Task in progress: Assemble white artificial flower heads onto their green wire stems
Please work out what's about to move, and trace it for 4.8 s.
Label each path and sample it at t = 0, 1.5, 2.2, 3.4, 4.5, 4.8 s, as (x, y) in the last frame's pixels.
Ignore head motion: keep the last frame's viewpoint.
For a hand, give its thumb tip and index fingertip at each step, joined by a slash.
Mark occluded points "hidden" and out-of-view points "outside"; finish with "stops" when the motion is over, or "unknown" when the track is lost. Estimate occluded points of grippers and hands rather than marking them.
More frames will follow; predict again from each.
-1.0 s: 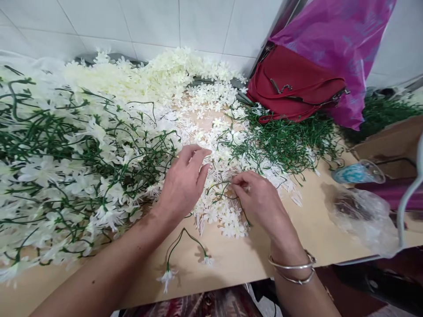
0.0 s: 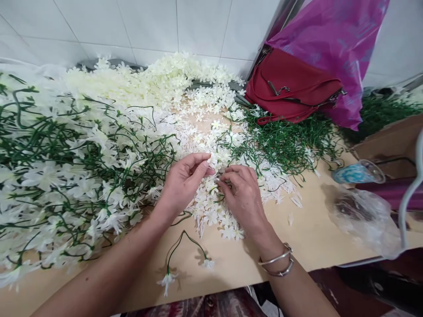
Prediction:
white artificial flower head: (212, 164) (230, 173) (232, 177) (244, 176) (216, 178) (214, 183)
left hand: (212, 161)/(212, 159) (222, 177)/(228, 173) (225, 179)/(230, 178) (198, 180)/(203, 180) (200, 180)/(203, 177) (202, 183)/(204, 181)
right hand: (221, 178)/(219, 180) (228, 176)/(235, 167) (228, 178)/(229, 171) (248, 173)/(248, 175) (213, 176)/(213, 175) (212, 182)/(214, 180)

